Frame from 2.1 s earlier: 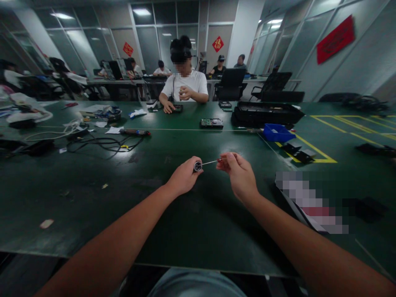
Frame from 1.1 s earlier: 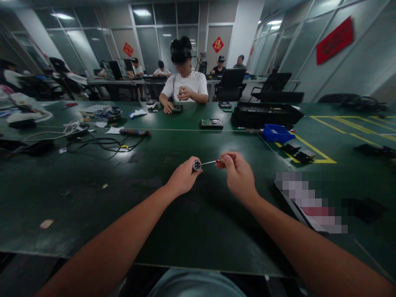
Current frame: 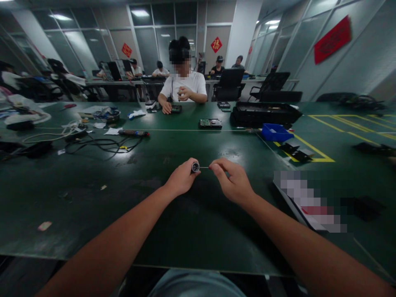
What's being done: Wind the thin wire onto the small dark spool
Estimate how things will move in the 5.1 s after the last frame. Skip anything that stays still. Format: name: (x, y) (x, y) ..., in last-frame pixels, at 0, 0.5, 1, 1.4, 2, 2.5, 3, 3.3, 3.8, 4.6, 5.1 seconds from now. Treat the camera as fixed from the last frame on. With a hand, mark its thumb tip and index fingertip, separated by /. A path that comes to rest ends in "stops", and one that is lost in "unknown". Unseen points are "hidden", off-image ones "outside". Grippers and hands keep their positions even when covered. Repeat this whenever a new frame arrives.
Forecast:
black cylinder with silver rim: (195, 167) (196, 165) (196, 166) (196, 167) (195, 167) (198, 167) (194, 167) (196, 167) (197, 169) (198, 170) (202, 174)
thin red-handled screwdriver: (211, 167) (219, 162) (217, 161) (212, 167) (211, 167) (221, 161) (222, 157) (227, 154) (223, 163) (216, 176) (218, 172)
small dark round insert: (196, 167) (196, 165) (196, 166) (197, 167) (195, 166) (198, 168) (218, 181) (231, 191) (221, 185) (204, 177) (203, 174)
left hand: (199, 171)/(199, 167) (199, 169)/(199, 165) (200, 171)/(200, 167) (200, 172)/(200, 168) (198, 171)/(198, 167) (200, 171)/(201, 167) (198, 171)/(197, 167) (199, 172)/(199, 168) (201, 174)/(200, 170) (201, 176)/(204, 171) (209, 179)/(211, 174)
right hand: (214, 167)/(209, 168) (229, 151)/(224, 156) (223, 155)/(219, 157) (213, 162)/(223, 173) (212, 167)/(210, 169) (228, 151)/(224, 156) (231, 152)/(228, 154) (229, 153)/(225, 151) (227, 188)/(232, 190) (207, 179)/(203, 178) (207, 171)/(205, 171)

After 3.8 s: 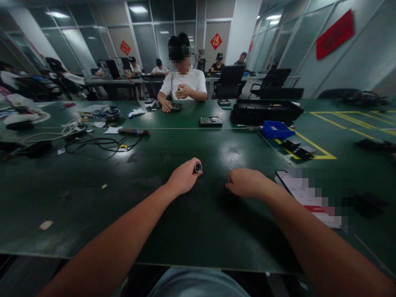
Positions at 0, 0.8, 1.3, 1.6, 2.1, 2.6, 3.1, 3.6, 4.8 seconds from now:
thin red-handled screwdriver: (224, 161) (217, 174) (218, 170) (219, 169) (219, 157) (217, 159) (215, 160) (218, 158) (210, 164)
small dark round insert: (221, 183) (205, 175) (204, 172) (204, 171) (199, 166) (195, 164) stops
left hand: (201, 172)/(201, 169) (201, 174)/(204, 169) (210, 177)/(211, 172) (210, 177)/(211, 172) (203, 171)/(203, 166) (199, 168)/(198, 163) (202, 169)/(201, 165) (202, 170)/(201, 166) (199, 168)/(198, 164)
right hand: (228, 186)/(233, 188) (207, 177)/(203, 176) (208, 170)/(205, 169) (208, 170)/(207, 167) (219, 162)/(211, 155) (223, 158)/(220, 151) (220, 157)/(219, 152) (223, 155)/(222, 149) (212, 164)/(225, 174)

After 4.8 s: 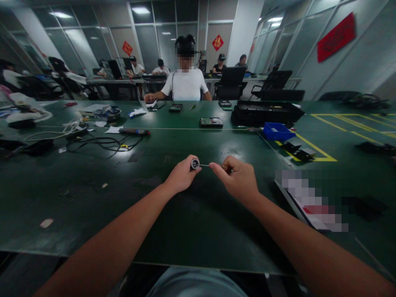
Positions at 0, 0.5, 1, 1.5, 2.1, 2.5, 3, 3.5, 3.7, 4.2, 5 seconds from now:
black cylinder with silver rim: (194, 164) (195, 165) (197, 166) (196, 166) (198, 168) (197, 167) (196, 168) (199, 169) (202, 171) (203, 172) (199, 167)
thin red-handled screwdriver: (210, 165) (212, 165) (220, 159) (222, 159) (219, 162) (221, 164) (219, 169) (217, 173) (217, 173) (217, 171) (219, 161)
small dark round insert: (195, 164) (196, 164) (198, 165) (198, 167) (206, 178) (211, 186) (211, 186) (203, 174) (204, 172) (204, 172) (199, 167)
left hand: (199, 169)/(199, 164) (200, 170)/(200, 165) (202, 170)/(202, 166) (201, 170)/(200, 166) (201, 172)/(201, 169) (200, 172)/(200, 169) (200, 172)/(200, 169) (202, 173)/(203, 170) (206, 176)/(209, 172) (206, 177)/(210, 172) (203, 171)/(203, 167)
right hand: (212, 165)/(225, 175) (217, 164)/(212, 165) (229, 151)/(224, 155) (229, 153)/(224, 155) (223, 158)/(220, 158) (223, 156)/(222, 159) (213, 184)/(217, 186) (207, 174)/(207, 176) (207, 172)/(205, 173) (206, 173)/(210, 170) (216, 164)/(210, 158)

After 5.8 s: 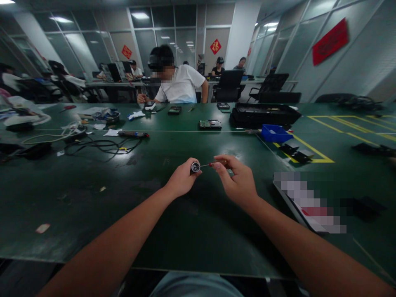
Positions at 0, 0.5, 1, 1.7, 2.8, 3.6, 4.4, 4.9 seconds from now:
right hand: (216, 164)/(214, 158) (211, 166)/(221, 174) (215, 166)/(210, 161) (226, 152)/(221, 159) (210, 166)/(224, 177) (213, 165)/(210, 169) (224, 154)/(218, 160) (220, 157)/(216, 159)

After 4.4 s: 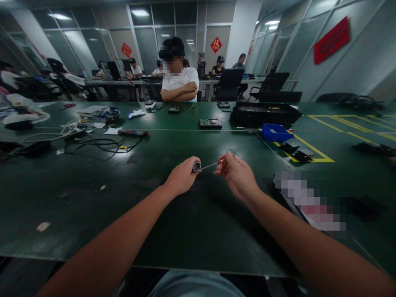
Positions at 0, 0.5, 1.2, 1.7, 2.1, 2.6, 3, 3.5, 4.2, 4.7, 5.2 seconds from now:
thin red-handled screwdriver: (219, 163) (216, 162) (209, 167) (212, 167) (210, 167) (215, 163) (221, 161) (215, 163) (213, 165) (215, 161) (218, 161)
right hand: (225, 152)/(219, 159) (221, 156)/(217, 158) (210, 165)/(220, 175) (208, 174)/(208, 163) (211, 168)/(208, 164) (219, 159)/(217, 160) (228, 152)/(224, 156) (216, 158)/(218, 164) (214, 164)/(214, 162) (223, 155)/(218, 158) (223, 154)/(219, 156)

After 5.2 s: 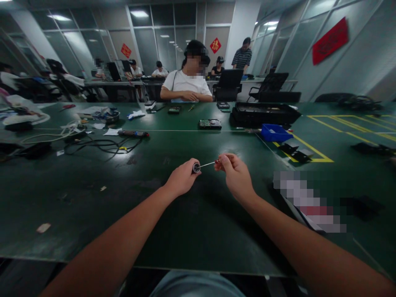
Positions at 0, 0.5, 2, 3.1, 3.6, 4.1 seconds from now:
thin red-handled screwdriver: (217, 162) (210, 167) (216, 163) hidden hidden (215, 172)
small dark round insert: (197, 167) (195, 167) (197, 169) (202, 176) (204, 178) (201, 169)
right hand: (222, 155)/(218, 157) (211, 164)/(222, 174) (220, 158)/(217, 160) (217, 168)/(213, 169) (205, 177)/(204, 176) (205, 170)/(201, 169)

